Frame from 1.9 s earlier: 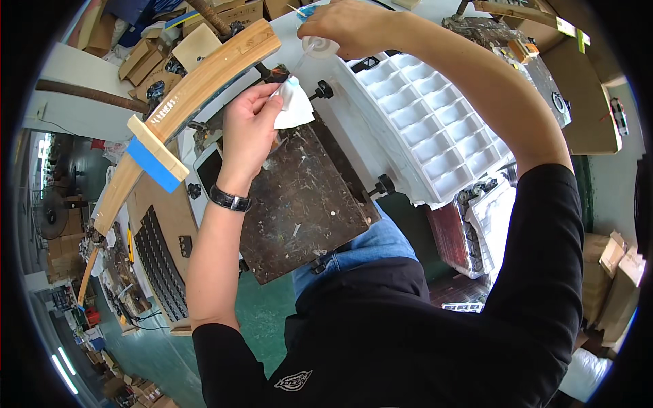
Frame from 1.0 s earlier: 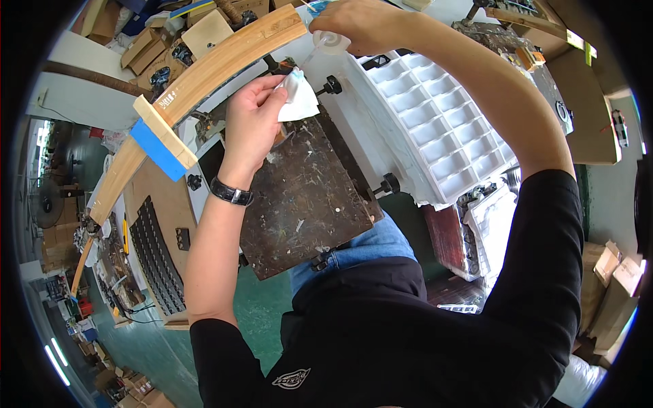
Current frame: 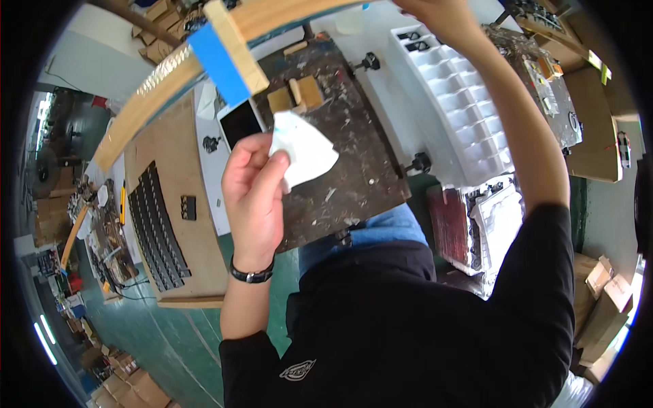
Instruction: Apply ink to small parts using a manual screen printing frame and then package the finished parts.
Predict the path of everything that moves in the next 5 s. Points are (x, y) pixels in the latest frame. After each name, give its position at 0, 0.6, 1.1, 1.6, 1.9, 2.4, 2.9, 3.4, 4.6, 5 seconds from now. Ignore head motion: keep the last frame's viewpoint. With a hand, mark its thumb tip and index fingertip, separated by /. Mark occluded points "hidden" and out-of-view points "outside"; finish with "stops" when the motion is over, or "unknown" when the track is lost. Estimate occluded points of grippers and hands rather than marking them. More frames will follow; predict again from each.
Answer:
wooden screen printing frame with blue mesh: (182, 73) (182, 73) (204, 31) (185, 37) (187, 36) (192, 36) (190, 37) (201, 37) (273, 92) (280, 105)
white wiping cloth: (302, 150) (268, 113) (241, 57) (248, 51) (245, 50) (239, 88) (235, 53) (235, 57) hidden hidden
wooden squeegee: outside outside outside outside outside outside outside outside outside (286, 42)
left hand: (277, 161)/(272, 138) (213, 169)/(206, 153) (115, 150)/(89, 137) (124, 143)/(87, 140) (128, 145)/(87, 139) (130, 143)/(85, 140) (140, 139)/(87, 144) (145, 140)/(89, 141) (150, 201)/(158, 167) (216, 204)/(206, 180)
right hand: (386, 7)/(386, 5) (272, 114)/(271, 101) (247, 58)/(248, 49) (249, 61)/(244, 58) (249, 58)/(243, 54) (237, 98)/(235, 95) (246, 53)/(239, 59) (242, 57)/(233, 64) outside (300, 47)/(279, 32)

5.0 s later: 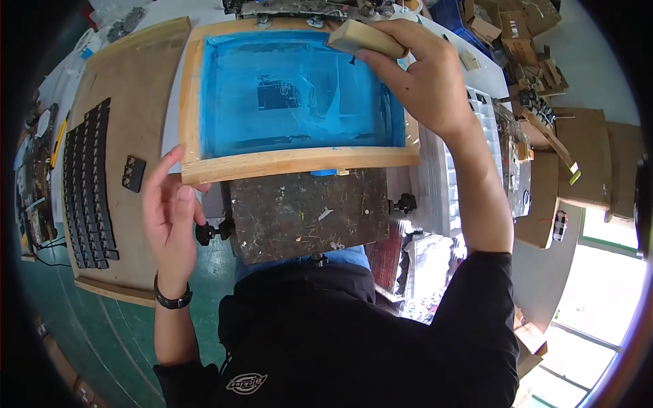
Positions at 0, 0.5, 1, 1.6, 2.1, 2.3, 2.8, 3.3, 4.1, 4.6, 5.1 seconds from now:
wooden screen printing frame with blue mesh: (298, 94) (303, 99) (275, 47) outside outside outside outside outside outside outside (300, 93)
wooden squeegee: (365, 40) (363, 83) hidden hidden hidden hidden outside outside hidden hidden (357, 21)
small black plastic part: hidden hidden (321, 96) (310, 101) (474, 152) (490, 171) (489, 172) (488, 109) stops
small black plastic part: (136, 163) (136, 163) (136, 163) (136, 163) (133, 168) (127, 164) (128, 161) (135, 167) (320, 91) (327, 95) (327, 95)
left hand: (184, 186)/(179, 150) (179, 193)/(172, 152) (85, 164)/(103, 73) (114, 202)/(106, 177) (141, 171)/(131, 148) (135, 167)/(127, 146) (134, 164)/(127, 144) (144, 163)/(139, 140) (305, 118)/(317, 92) (193, 110)/(196, 59) (177, 176)/(178, 136)
right hand: (373, 53)/(368, 26) (370, 103)/(360, 72) (481, 32)/(478, 28) (329, 68)/(333, 73) (454, 121)/(427, 121) (461, 133)/(431, 135) (473, 142)/(449, 141) (493, 106)/(488, 105) (485, 168)/(483, 162) (477, 139)/(473, 128) (385, 31)/outside

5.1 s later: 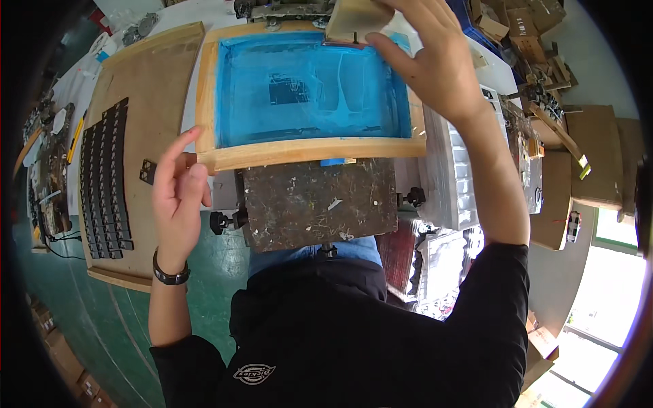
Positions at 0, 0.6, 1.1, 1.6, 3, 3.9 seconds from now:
wooden screen printing frame with blue mesh: (309, 90) (306, 90) (302, 20) (302, 20) (302, 20) (305, 91)
wooden squeegee: (357, 20) (376, 34) hidden hidden hidden (359, 95)
small black plastic part: (150, 167) (153, 172) (155, 175) hidden (329, 84) hidden
left hand: (194, 166)/(196, 130) (178, 175)/(172, 136) (158, 179)/(154, 157) (243, 134)/(250, 96) (138, 107)/(133, 66) (186, 169)/(192, 134)
right hand: (386, 29)/outside (394, 49)/(387, 20) (435, 66)/(430, 62) (349, 75)/(342, 74) (479, 95)/(477, 90) (379, 99)/(372, 72)

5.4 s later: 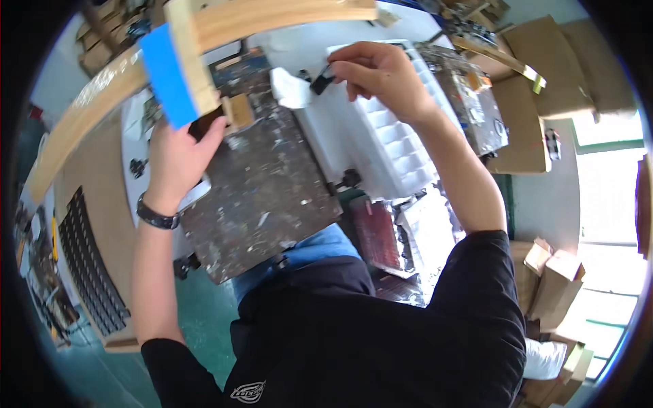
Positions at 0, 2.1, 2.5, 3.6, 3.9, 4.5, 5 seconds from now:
small black plastic part: (323, 80) hidden hidden (387, 71) stops
small black plastic part: (225, 111) (225, 111) (225, 111) (225, 111) (225, 111) (248, 110) (417, 66)
small black plastic part: hidden hidden hidden (106, 189) (102, 187) (101, 178) (107, 172)
left hand: (215, 127)/(215, 98) (122, 209)/(102, 189) (138, 206)/(115, 186) (110, 188)/(103, 179) (105, 186)/(103, 172) (102, 180)/(100, 173) (100, 175)/(99, 162)
right hand: (338, 70)/(333, 68) (363, 7)/outside (343, 87)/(331, 66) (343, 125)/(325, 111) (266, 99)/(256, 94) (267, 92)/(264, 94) (433, 62)/(430, 59)

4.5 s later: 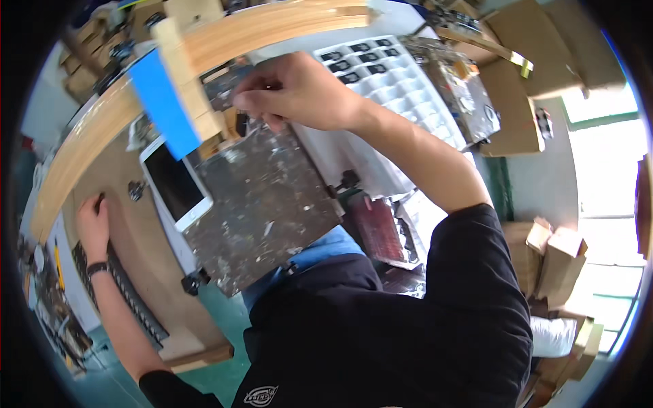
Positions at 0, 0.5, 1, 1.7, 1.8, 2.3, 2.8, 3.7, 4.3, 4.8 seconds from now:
wooden screen printing frame with blue mesh: (184, 56) (184, 56) (184, 56) (184, 56) (184, 56) (195, 144) (178, 155) (165, 74) stops
wooden squeegee: (194, 12) (194, 12) (194, 12) (194, 12) (194, 12) (194, 12) (240, 137) hidden hidden (176, 16)
small black plastic part: (242, 122) (404, 60) (398, 63) stops
small black plastic part: (99, 202) (106, 196) (202, 127) (218, 133) (218, 133) (218, 133) (218, 133) (218, 133) (375, 79) (357, 90)
small black plastic part: hidden hidden (98, 214) (98, 214) (98, 214) (98, 214) (98, 214) (112, 199) (158, 163) (217, 128)
left hand: (101, 204)/(98, 197) (98, 200)/(96, 187) (193, 133)/(193, 115) (204, 157)/(191, 118) (149, 187)/(141, 153) (130, 243)/(126, 213) (146, 243)/(131, 213) (104, 202)/(101, 189) (210, 123)/(212, 108) (103, 195)/(93, 175)
right hand: (259, 102)/(256, 105) (420, 55)/(416, 52) (342, 198)/(333, 193) (336, 189)/(326, 183) (366, 181)/(356, 171) (256, 49)/(242, 16) (252, 144)/(225, 129) (236, 99)/(233, 94) (387, 73)/(376, 68) (380, 77)/(375, 68)

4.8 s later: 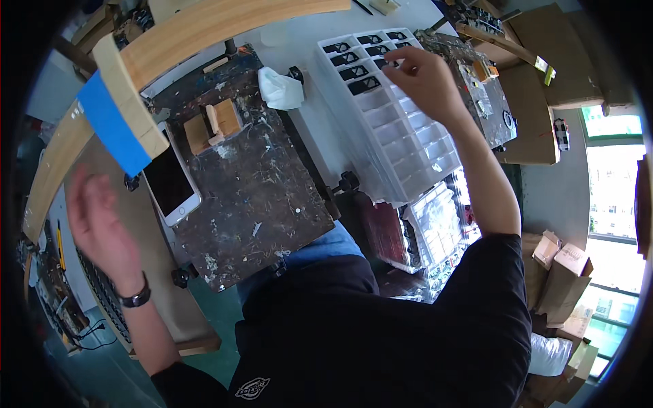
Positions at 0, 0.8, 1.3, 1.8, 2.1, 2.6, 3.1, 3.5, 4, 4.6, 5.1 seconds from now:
wooden screen printing frame with blue mesh: (143, 61) (166, 150) (147, 75) (147, 75) (147, 75) (147, 75) (147, 75) (147, 75) (194, 133) (185, 117) (185, 117)
wooden squeegee: (171, 7) (220, 115) (181, 5) (181, 5) (181, 5) (181, 5) (181, 5) (186, 32) (195, 69) (194, 28) hidden
small black plastic part: (207, 123) (207, 123) (207, 123) (207, 123) (207, 123) (228, 124) (415, 67) (395, 77) hidden hidden hidden
small black plastic part: hidden hidden hidden (115, 216) (109, 214) (185, 137) (204, 122) (207, 128) stops
left hand: (97, 188)/(89, 167) (139, 228)/(126, 199) (109, 211)/(96, 198) (121, 214)/(106, 205) (118, 209)/(108, 196) (190, 157)/(178, 125) (211, 154)/(208, 128) (57, 223)/(61, 186) (133, 231)/(125, 202) (113, 217)/(103, 199) (116, 215)/(106, 196)
right hand: (390, 72)/(386, 62) (238, 120)/(212, 100) (249, 1)/outside (347, 42)/(343, 29) (282, 78)/(277, 70) (236, 95)/(236, 96) (428, 61)/(420, 58) (410, 40)/(408, 36) (222, 88)/(185, 62) (224, 21)/outside (272, 74)/(268, 71)

